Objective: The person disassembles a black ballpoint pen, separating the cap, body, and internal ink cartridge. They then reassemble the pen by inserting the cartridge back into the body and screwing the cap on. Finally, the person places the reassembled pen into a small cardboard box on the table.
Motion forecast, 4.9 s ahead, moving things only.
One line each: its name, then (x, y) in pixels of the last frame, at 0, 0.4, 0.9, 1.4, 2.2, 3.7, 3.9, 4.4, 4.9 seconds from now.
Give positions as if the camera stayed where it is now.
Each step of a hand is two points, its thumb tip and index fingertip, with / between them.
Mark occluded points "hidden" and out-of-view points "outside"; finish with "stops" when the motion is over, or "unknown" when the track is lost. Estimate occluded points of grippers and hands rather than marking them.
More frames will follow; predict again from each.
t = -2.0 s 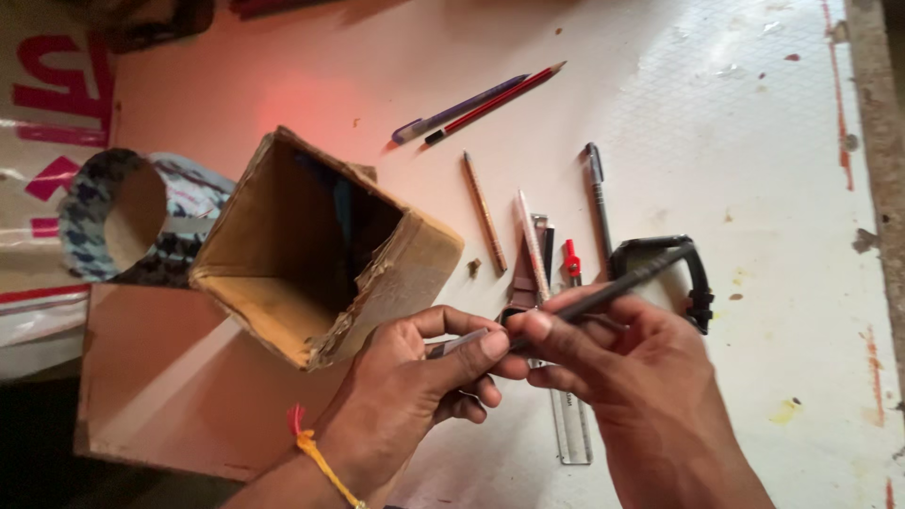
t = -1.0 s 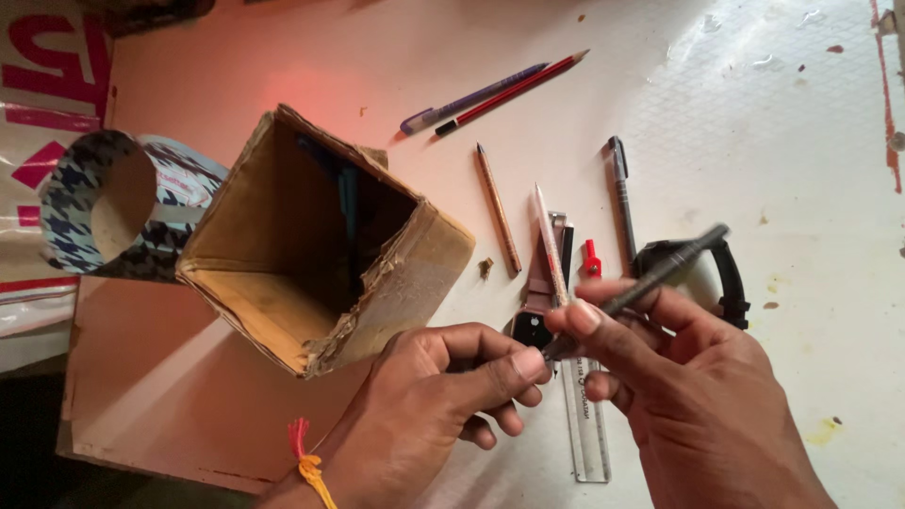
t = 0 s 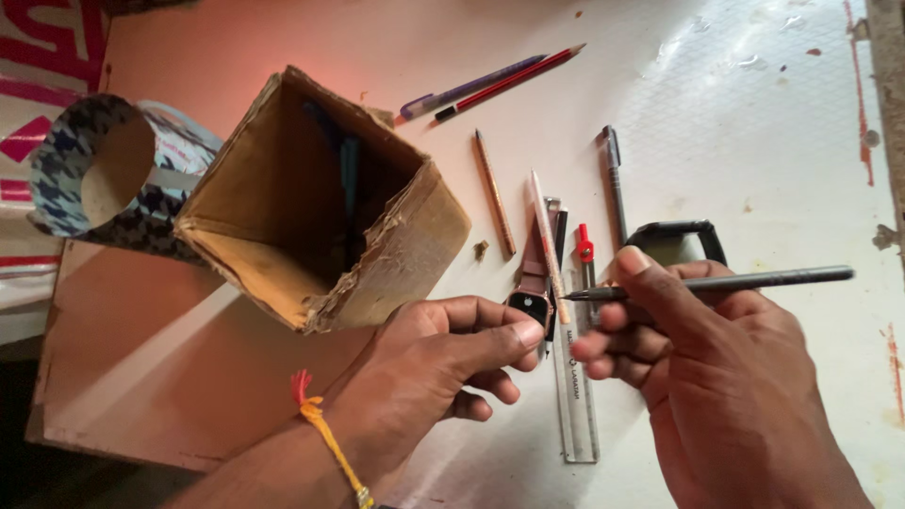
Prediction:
black ballpoint pen: (710, 284) (726, 302) (691, 291) (654, 268) (636, 302) (644, 299) (644, 282) (679, 290) (675, 290)
left hand: (526, 326)/(535, 338) (522, 303)/(542, 319) (511, 271)/(537, 291) (527, 299)/(529, 316) (527, 329)/(526, 334) (505, 298)/(530, 315) (505, 299)/(530, 321) (509, 298)/(528, 322) (488, 294)/(528, 284)
right hand: (644, 256)/(627, 278) (612, 268)/(594, 277) (589, 289)/(578, 277) (588, 279)/(576, 285) (663, 259)/(668, 275) (598, 290)/(592, 321) (618, 285)/(624, 352) (653, 256)/(611, 301) (650, 252)/(610, 293)

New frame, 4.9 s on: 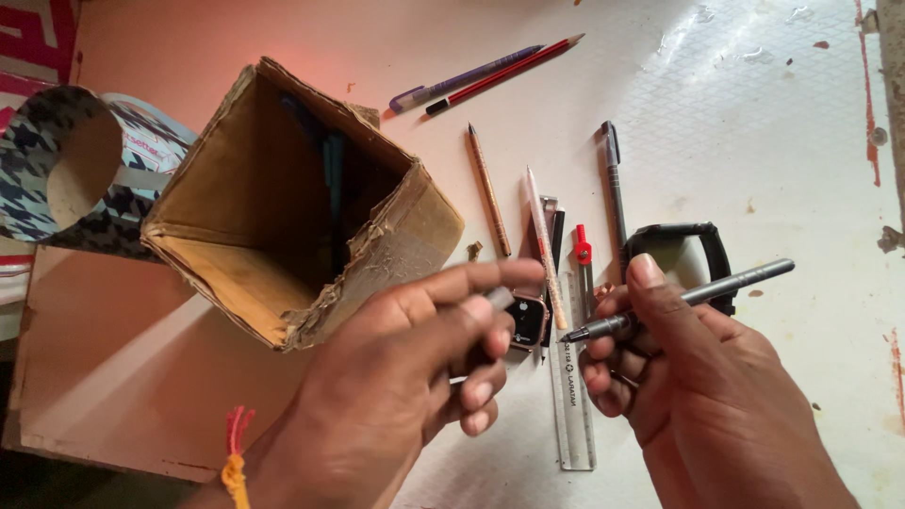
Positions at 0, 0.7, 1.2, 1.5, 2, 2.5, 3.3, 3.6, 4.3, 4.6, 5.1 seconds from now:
black ballpoint pen: (679, 301) (653, 313) (658, 312) (654, 311) (659, 312) (658, 313) (661, 311) (661, 311) (696, 296) (690, 292) (691, 281)
translucent pen cap: (495, 300) (505, 288) (502, 293) (499, 295) (494, 297) (504, 308) (522, 326) (511, 329) (515, 320) (516, 316) (518, 311)
left hand: (477, 307)/(521, 294) (481, 266)/(549, 276) (486, 270)/(533, 278) (497, 290)/(536, 334) (516, 306)/(523, 311) (510, 293)/(513, 355) (553, 331)/(516, 316) (546, 352)/(539, 311) (517, 322)/(526, 341) (498, 278)/(505, 353) (527, 318)/(541, 305)
right hand: (652, 260)/(608, 302) (626, 290)/(584, 325) (627, 289)/(591, 325) (629, 291)/(589, 329) (629, 286)/(590, 323) (630, 289)/(591, 329) (633, 288)/(594, 325) (637, 283)/(592, 320) (665, 271)/(629, 285) (661, 267)/(628, 282) (652, 259)/(634, 267)

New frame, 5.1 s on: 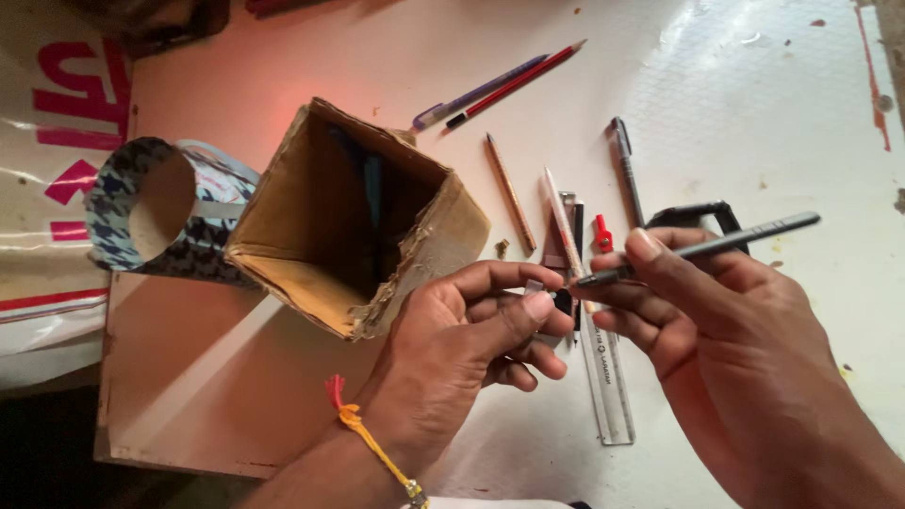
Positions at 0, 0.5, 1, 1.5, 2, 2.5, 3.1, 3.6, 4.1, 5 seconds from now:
black ballpoint pen: (693, 252) (692, 236) (704, 223) (702, 227) (688, 226) (663, 230) (660, 225) (637, 252) (642, 260) (654, 259)
translucent pen cap: (536, 293) (520, 287) (558, 299) (557, 305) (550, 297) (555, 300) (565, 290) (555, 298) (553, 284) (574, 274)
left hand: (545, 297)/(557, 287) (543, 316)/(521, 287) (564, 334)/(560, 289) (567, 342)/(562, 298) (553, 314)/(566, 296) (551, 318)/(566, 318) (565, 308)/(577, 303) (546, 305)/(562, 314) (535, 288)/(546, 295) (544, 260)/(580, 299)
right hand: (654, 236)/(640, 245) (620, 233)/(617, 227) (652, 217)/(635, 234) (646, 214)/(623, 228) (639, 216)/(620, 226) (597, 232)/(578, 261) (584, 247)/(579, 273) (613, 246)/(584, 269) (739, 221)/(683, 228) (760, 212)/(702, 239)

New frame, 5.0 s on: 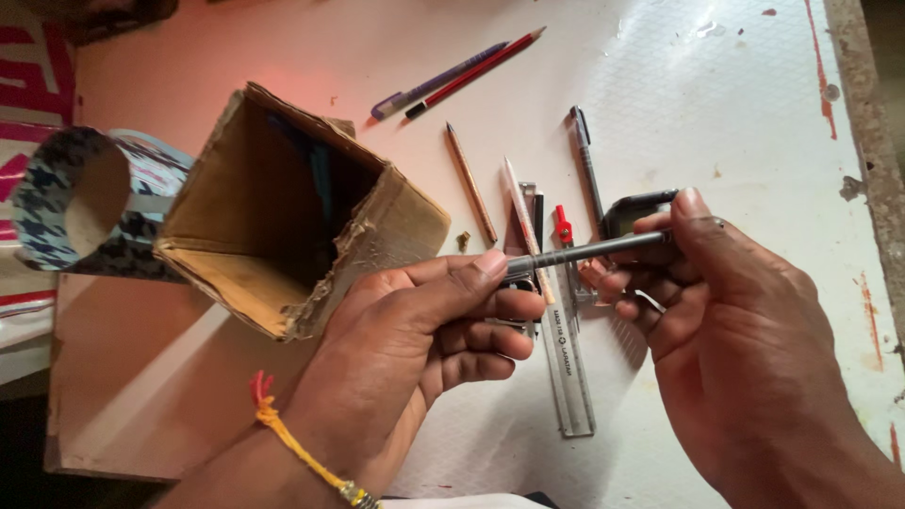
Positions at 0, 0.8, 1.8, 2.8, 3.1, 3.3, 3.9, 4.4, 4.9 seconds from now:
black ballpoint pen: (594, 250) (594, 248) (436, 229) (257, 182) hidden hidden hidden hidden hidden
translucent pen cap: (515, 267) hidden (310, 226) hidden hidden hidden hidden hidden hidden
small cardboard box: (300, 212) (300, 212) (300, 212) (300, 212) (300, 212) (300, 212) (291, 183) (303, 224) (298, 214)
left hand: (482, 254)/(523, 293) (530, 292)/(541, 332) (394, 221)/(402, 217) (292, 201)/(288, 199) (291, 204)/(278, 185) (298, 212)/(279, 205) (332, 165)/(338, 195) (312, 202)/(296, 221) (292, 173)/(306, 178)
right hand: (694, 201)/(644, 229) (544, 269)/(548, 270) (665, 191)/(570, 282) (613, 219)/(553, 269) (607, 221)/(558, 270) (591, 227)/(546, 273) (592, 240)/(547, 282) (591, 251)/(551, 287) (483, 274)/(474, 298)

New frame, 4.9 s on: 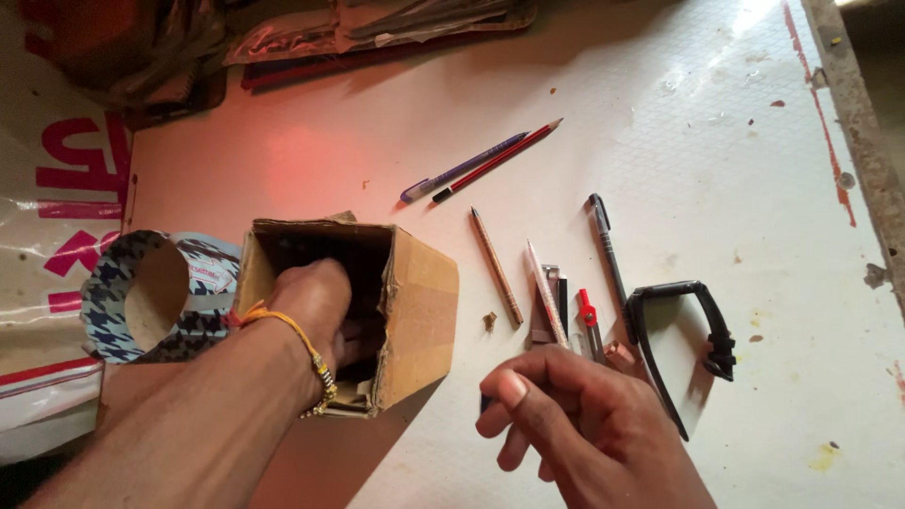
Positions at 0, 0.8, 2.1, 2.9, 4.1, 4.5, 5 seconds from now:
small cardboard box: (351, 315) (348, 307) (360, 305) (349, 331) (367, 301) (362, 319) (362, 311)
left hand: (341, 267)/(351, 267) (347, 258)/(356, 278) (370, 260)/(385, 278) (406, 275)/(442, 288) (413, 304)/(403, 305) (380, 295)/(370, 293) (392, 311)/(380, 307)
right hand: (513, 377)/(503, 393) (535, 364)/(518, 379) (534, 371)/(525, 389) (387, 324)/(386, 310) (439, 370)/(443, 363) (440, 367)/(443, 358) (428, 359)/(429, 341)

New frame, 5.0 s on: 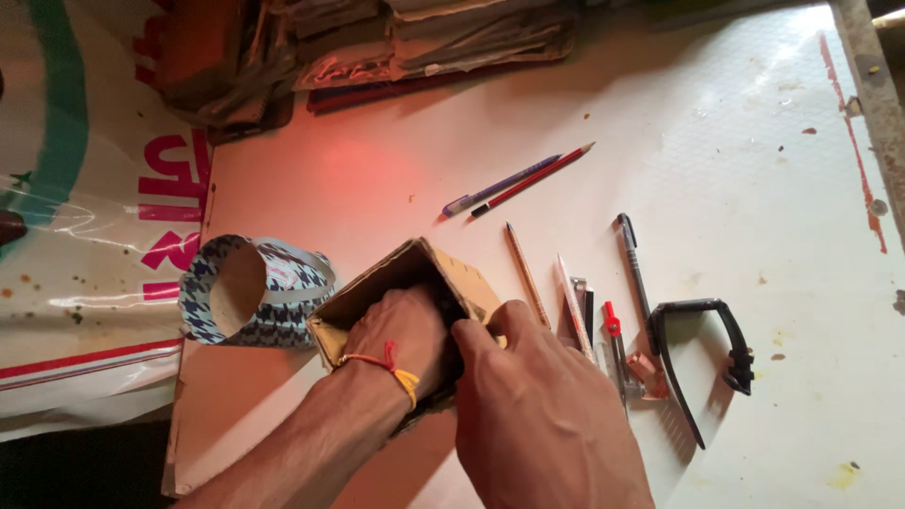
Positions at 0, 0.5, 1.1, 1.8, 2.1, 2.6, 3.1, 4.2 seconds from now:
small cardboard box: (413, 325) (416, 322) (409, 331) (411, 333) (419, 333) (412, 353) (426, 342) (423, 338)
bunch of blue pens: hidden (422, 316) (408, 324) (392, 334) (373, 303) (408, 310) (415, 293) (428, 299)
left hand: (436, 324)/(425, 319) (427, 331)/(412, 309) (430, 330)/(424, 309) (415, 334)/(422, 314) (370, 296)/(377, 294) (428, 310)/(428, 310) (436, 281)/(431, 287) (447, 300)/(430, 297)
right hand: (471, 372)/(472, 355) (459, 370)/(453, 309) (446, 370)/(458, 333) (459, 364)/(467, 326) (460, 341)/(462, 329) (463, 357)/(462, 335) (430, 383)/(461, 362) (462, 388)/(466, 374)

